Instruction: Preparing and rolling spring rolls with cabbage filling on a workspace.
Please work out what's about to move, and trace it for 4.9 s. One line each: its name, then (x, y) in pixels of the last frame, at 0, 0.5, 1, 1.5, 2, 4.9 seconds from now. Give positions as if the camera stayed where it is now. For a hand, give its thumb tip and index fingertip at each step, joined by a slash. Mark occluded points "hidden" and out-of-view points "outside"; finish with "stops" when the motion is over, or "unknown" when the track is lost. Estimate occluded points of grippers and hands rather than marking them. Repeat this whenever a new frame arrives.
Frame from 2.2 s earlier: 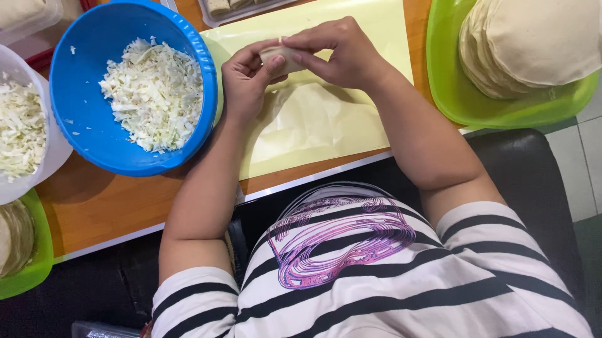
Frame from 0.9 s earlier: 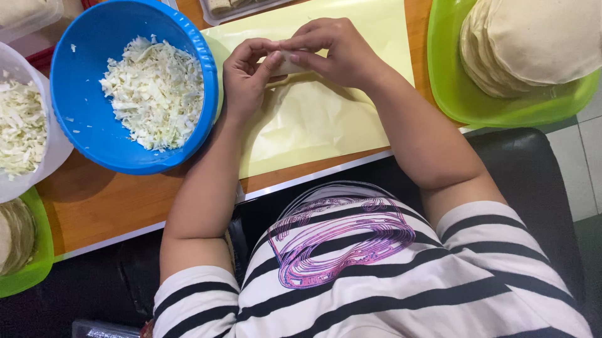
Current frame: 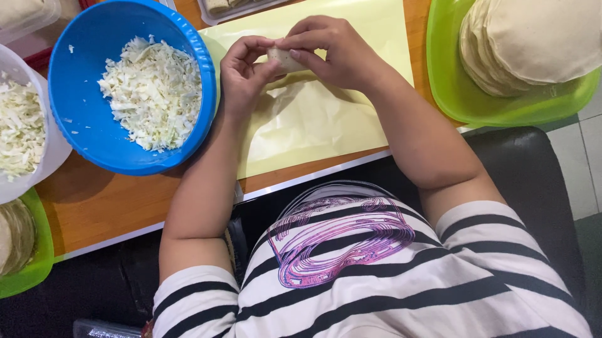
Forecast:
rolled spring roll: (290, 58) (288, 59) (287, 46) (290, 53) (289, 38) hidden
left hand: (276, 61)/(271, 45) (275, 57)/(268, 50) (256, 52)/(264, 29) (272, 52)/(271, 35) (284, 63)/(270, 38) (327, 99)/(316, 52)
right hand: (292, 54)/(279, 44) (289, 62)/(280, 45) (289, 57)/(287, 33) (301, 39)/(288, 48) (305, 25)/(292, 35) unknown

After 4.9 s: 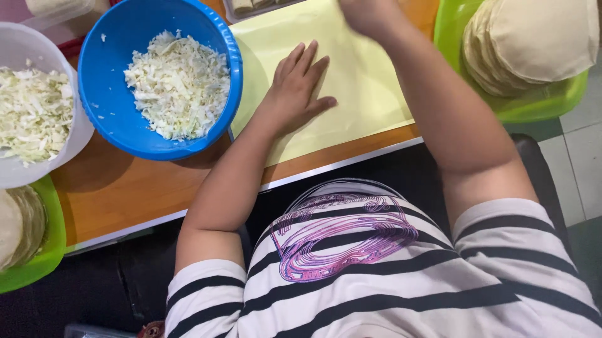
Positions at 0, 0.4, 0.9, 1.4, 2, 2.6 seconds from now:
pale yellow plastic sheet: (322, 75) (327, 77) (332, 79) (334, 86) (327, 84) (325, 84)
left hand: (335, 105)/(325, 59) (320, 98)/(290, 43) (305, 83)/(273, 30) (311, 86)/(269, 35) (304, 76)/(274, 28) (307, 77)/(280, 29)

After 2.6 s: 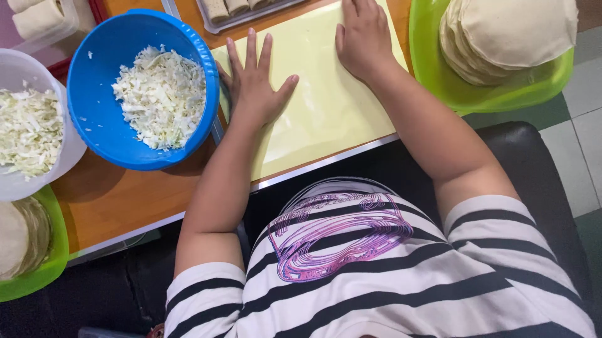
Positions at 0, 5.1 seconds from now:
pale yellow plastic sheet: (311, 89) (326, 113)
right hand: (341, 28)/(344, 0) (441, 25)/(444, 42)

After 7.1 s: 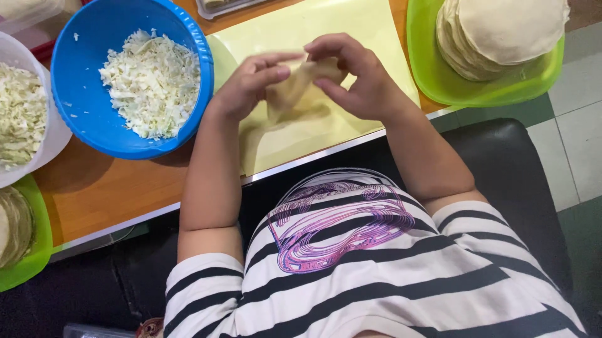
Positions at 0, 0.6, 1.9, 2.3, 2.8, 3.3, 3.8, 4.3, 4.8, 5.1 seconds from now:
thin round spring roll wrapper: (301, 86) (310, 114) (304, 68) (304, 68) (305, 71) (309, 73) (310, 71) (309, 66) (306, 63) (306, 60)
left hand: (288, 78)/(296, 60) (294, 110)/(295, 92) (266, 54)/(267, 41) (268, 54)/(268, 43) (280, 50)/(271, 42) (290, 53)/(279, 28) (289, 50)/(284, 43) (275, 51)/(287, 27) (259, 56)/(269, 42) (269, 75)/(277, 66)
right hand: (318, 81)/(312, 48) (333, 119)/(300, 81) (316, 41)/(310, 27) (311, 40)/(306, 26) (316, 36)/(312, 28) (308, 44)/(312, 34) (307, 45)/(302, 32) (320, 24)/(310, 17) (304, 117)/(314, 91) (301, 105)/(310, 91)

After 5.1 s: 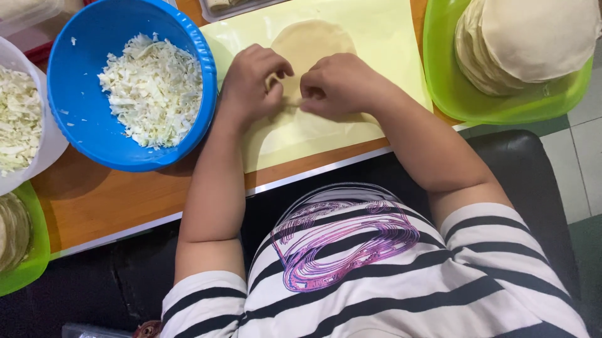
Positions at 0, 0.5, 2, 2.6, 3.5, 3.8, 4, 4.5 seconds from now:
left hand: (274, 80)/(283, 72) (296, 87)/(292, 72) (284, 78)/(268, 78) (283, 88)/(257, 73) (278, 55)/(278, 44) (281, 57)/(277, 39) (282, 54)/(282, 40) (279, 52)/(281, 40)
right hand: (306, 111)/(316, 97) (306, 76)/(307, 74) (332, 29)/(345, 28) (333, 27)/(344, 28) (318, 40)/(321, 30) (318, 39)/(320, 24) (324, 33)/(319, 20) (322, 30)/(322, 13)

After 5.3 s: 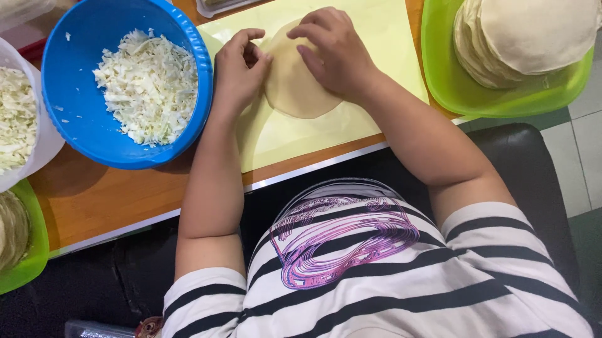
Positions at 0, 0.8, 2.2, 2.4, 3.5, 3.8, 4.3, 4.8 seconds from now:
thin round spring roll wrapper: (305, 68) (303, 70) (309, 64) (312, 63) (311, 65) (313, 60) stops
left hand: (270, 58)/(263, 35) (266, 60)/(264, 35) (291, 102)/(286, 92) (288, 102)/(295, 92) (306, 93)/(296, 52) (288, 39)/(282, 13) (291, 31)/(286, 26) (288, 35)/(287, 25)
right hand: (303, 49)/(294, 35) (299, 69)/(292, 56) (303, 112)/(307, 100) (307, 109)/(308, 98) (327, 108)/(329, 69) (318, 39)/(305, 15) (305, 28)/(307, 17) (302, 25)/(298, 4)

